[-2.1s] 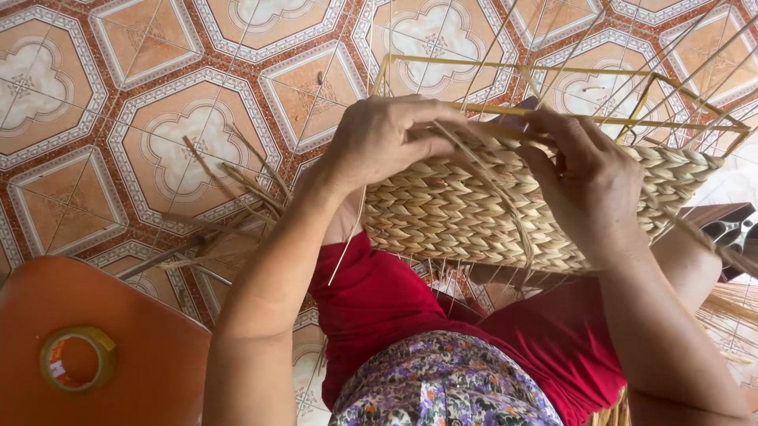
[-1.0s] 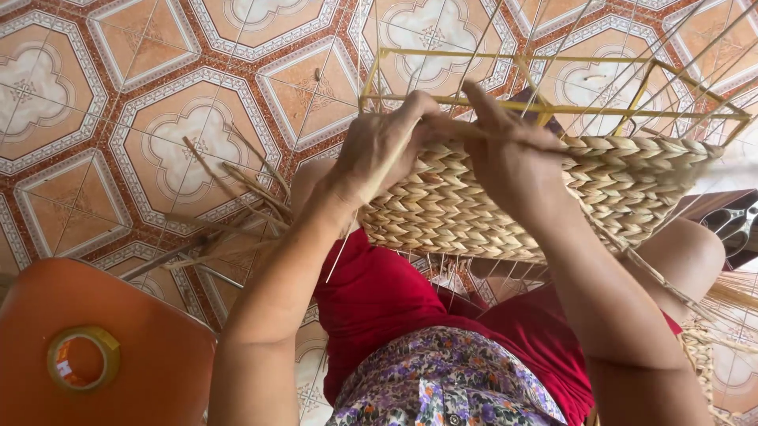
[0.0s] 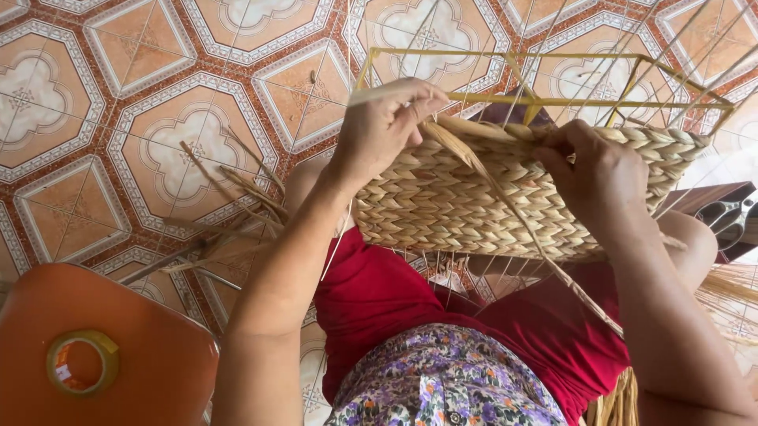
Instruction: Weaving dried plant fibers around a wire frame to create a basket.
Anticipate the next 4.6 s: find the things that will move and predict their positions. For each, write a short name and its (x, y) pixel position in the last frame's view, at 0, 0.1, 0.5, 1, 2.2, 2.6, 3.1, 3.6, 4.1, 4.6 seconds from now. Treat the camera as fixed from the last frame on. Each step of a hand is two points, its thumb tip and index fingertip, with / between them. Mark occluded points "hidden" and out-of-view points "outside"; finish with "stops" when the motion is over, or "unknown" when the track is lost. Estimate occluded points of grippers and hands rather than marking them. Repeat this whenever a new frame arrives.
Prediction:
dried fiber strand: (509, 136) (511, 136) (513, 147) (607, 214) (501, 206) (622, 136) (652, 131) (537, 137) (541, 137) (521, 201)
dried fiber strand: (521, 225) (516, 223) (483, 138) (591, 157) (621, 195) (674, 222) (537, 211) (536, 219) (551, 113) (629, 95)
left hand: (437, 108)/(441, 109) (419, 106)/(420, 104) (447, 137)/(447, 115) (437, 110)/(439, 100) (453, 124)/(456, 93) (473, 129)/(465, 120) (476, 105)/(469, 107) (457, 109)/(465, 103) (498, 136)/(492, 128) (491, 112)/(485, 108)
right hand: (540, 154)/(554, 150) (537, 154)/(547, 152) (515, 167)/(523, 162) (481, 105)/(478, 103) (503, 188)/(489, 181) (514, 125)/(506, 90) (533, 148)/(524, 128) (540, 146)/(562, 144) (555, 149)/(549, 145) (534, 135)/(529, 137)

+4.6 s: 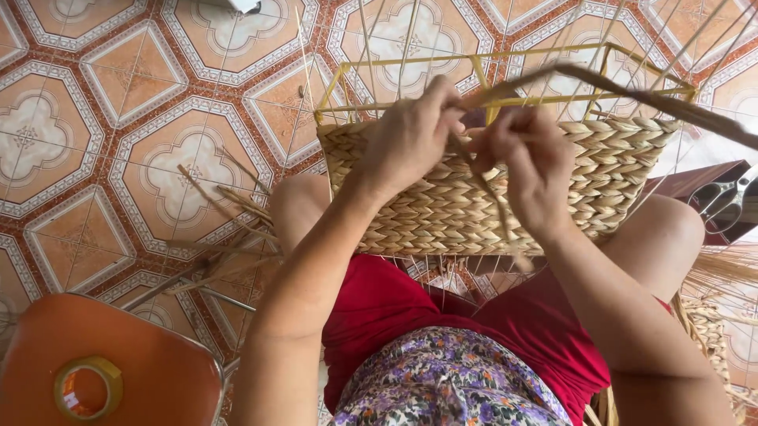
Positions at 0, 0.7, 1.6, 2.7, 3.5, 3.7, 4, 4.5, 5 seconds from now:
dried fiber strand: (491, 195) (498, 189) (511, 143) (501, 128) (483, 115) (501, 106) (493, 113) (495, 112) (529, 104)
dried fiber strand: (592, 80) (545, 136) (625, 207) (559, 185) (551, 193) (563, 184) (563, 185) (560, 185) (597, 179)
left hand: (458, 109)/(453, 106) (440, 110)/(445, 107) (476, 167)/(471, 155) (504, 159)/(465, 146) (469, 140)/(451, 153) (484, 139)/(458, 142) (483, 135)/(472, 117) (481, 132)/(475, 116) (493, 124)/(510, 115)
right hand: (497, 130)/(492, 131) (535, 147)/(549, 145) (512, 179)/(523, 176) (504, 49)/(503, 48) (494, 122)/(486, 125) (529, 90)/(542, 85) (518, 112)/(493, 97) (495, 123)/(481, 121) (538, 98)/(527, 94)

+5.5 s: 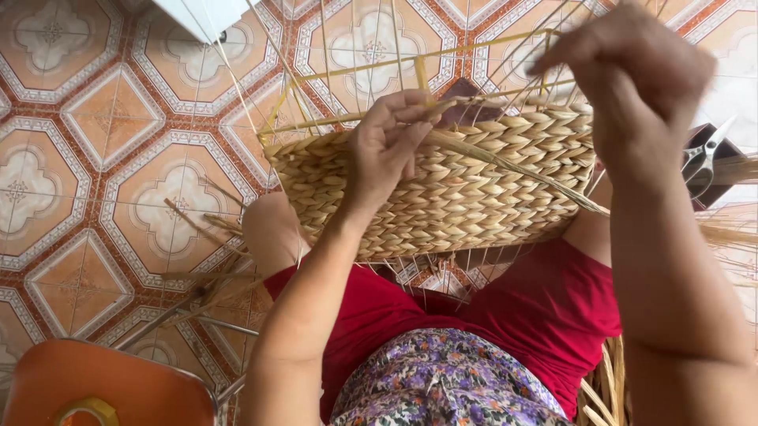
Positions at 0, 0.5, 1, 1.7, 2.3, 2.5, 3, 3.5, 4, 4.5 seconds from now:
dried fiber strand: (450, 105) (434, 142) (505, 214) (528, 176) (553, 191) (563, 196) (519, 179) (504, 212) (537, 54) (517, 121)
dried fiber strand: (521, 172) (497, 182) (478, 167) (491, 206) (507, 151) (590, 98) (530, 130) (538, 149) (604, 194) (506, 147)
left hand: (432, 121)/(432, 103) (423, 159)/(425, 147) (508, 225)/(520, 225) (417, 155)/(439, 139) (434, 132)/(440, 119) (446, 119)/(445, 122) (446, 113)/(456, 114) (452, 122)/(458, 123) (459, 119)/(456, 116) (472, 113)/(478, 112)
right hand: (566, 61)/(540, 62) (500, 188)/(493, 167) (488, 181)/(485, 149) (514, 215)/(489, 217) (473, 113)/(471, 98) (469, 160)/(463, 154) (558, 137)/(560, 131) (504, 189)/(493, 182) (491, 126)/(491, 122) (526, 129)/(547, 121)

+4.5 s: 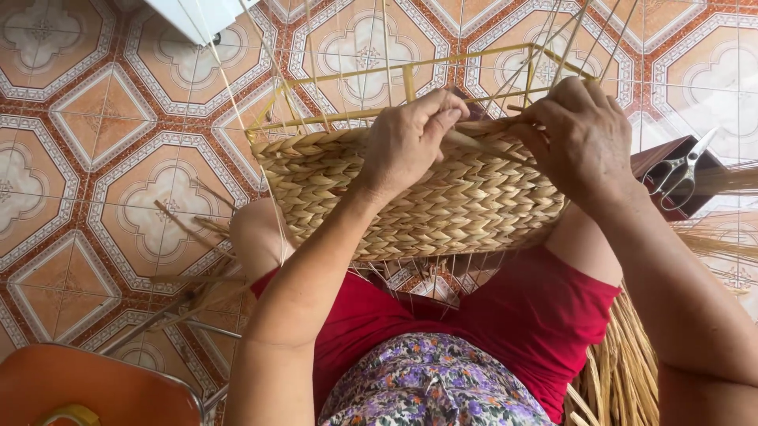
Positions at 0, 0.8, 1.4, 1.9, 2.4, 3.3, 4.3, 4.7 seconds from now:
woven basket on yellow wire frame: (422, 163) (422, 163) (416, 162) (412, 159) (411, 161) (411, 161) (403, 159) (403, 158)
dried fiber strand: (503, 122) (509, 144) (514, 162) (613, 92) (606, 107) (557, 127) (553, 82) (566, 113)
dried fiber strand: (491, 148) (593, 72) (542, 101) (482, 144) (521, 170) (515, 125) (486, 187) (496, 194)
left hand: (458, 114)/(464, 113) (462, 121)/(457, 116) (474, 122)/(479, 117) (467, 111)/(468, 116) (462, 110)/(476, 111) (461, 136)/(455, 105) (480, 114)/(482, 110) (476, 109)/(481, 100)
right hand: (513, 130)/(533, 122) (498, 120)/(503, 99) (525, 129)/(526, 105) (504, 149)/(503, 110) (581, 112)/(566, 120) (590, 146)/(594, 140) (529, 126)/(551, 97) (541, 134)/(571, 133)

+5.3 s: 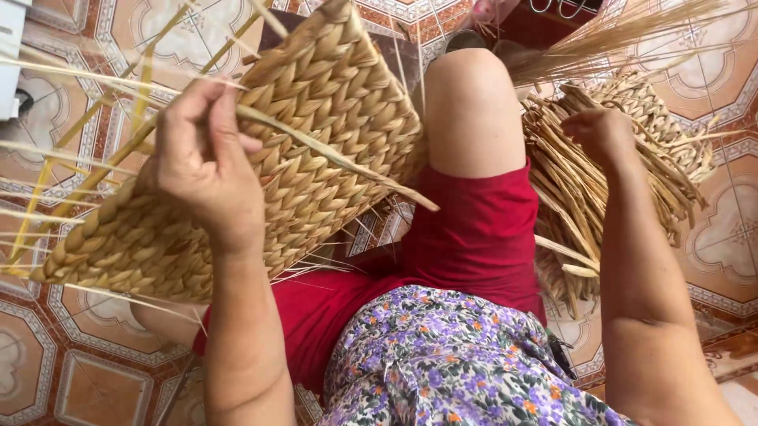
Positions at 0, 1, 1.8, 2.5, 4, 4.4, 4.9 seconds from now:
woven basket on yellow wire frame: (243, 166) (225, 162) (202, 180) (207, 180) (217, 173) stops
dried fiber strand: (270, 18) (270, 18) (306, 7) hidden hidden hidden hidden
dried fiber strand: (338, 157) (342, 168) (336, 179) outside outside outside outside
long dried fiber strand: (574, 128) (554, 44) (421, 35) (538, 90) (350, 88) outside outside
left hand: (223, 94)/(220, 84) (238, 80)/(229, 76) (242, 103)/(235, 104) (249, 86)/(247, 84) (252, 43)/(248, 40) (287, 44)/(287, 54) (289, 39)/(289, 46)
right hand: (563, 129)/(560, 127) (547, 48)/(560, 43) (259, 87)/(281, 65) (283, 66)/(257, 31) (356, 94)/(339, 45) (291, 46)/(287, 33) (348, 17)/(331, 31)

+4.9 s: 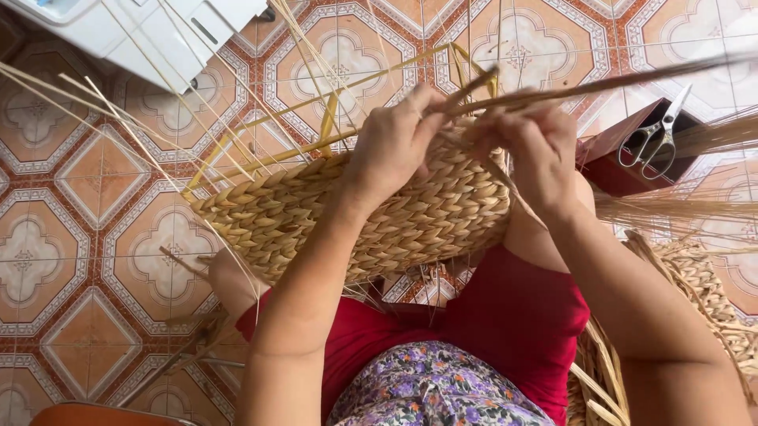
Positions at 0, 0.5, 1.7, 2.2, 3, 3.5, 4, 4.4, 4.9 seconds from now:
long dried fiber strand: (592, 86) (559, 60) (635, 186) (527, 193) (557, 143) (611, 46) (542, 52) (479, 42) (544, 35)
left hand: (447, 113)/(442, 117) (453, 114)/(458, 104) (461, 114)/(457, 114) (469, 111)/(474, 103) (463, 128)/(460, 88) (465, 112)/(461, 107) (472, 104)/(463, 106) (459, 123)/(450, 125) (463, 117)/(461, 99)
right hand: (509, 115)/(493, 119) (491, 118)/(505, 106) (485, 108)/(485, 90) (506, 113)/(523, 91) (497, 144)/(501, 127) (487, 95)/(481, 68) (512, 121)/(508, 117) (462, 79)/(473, 74) (480, 89)/(476, 79)

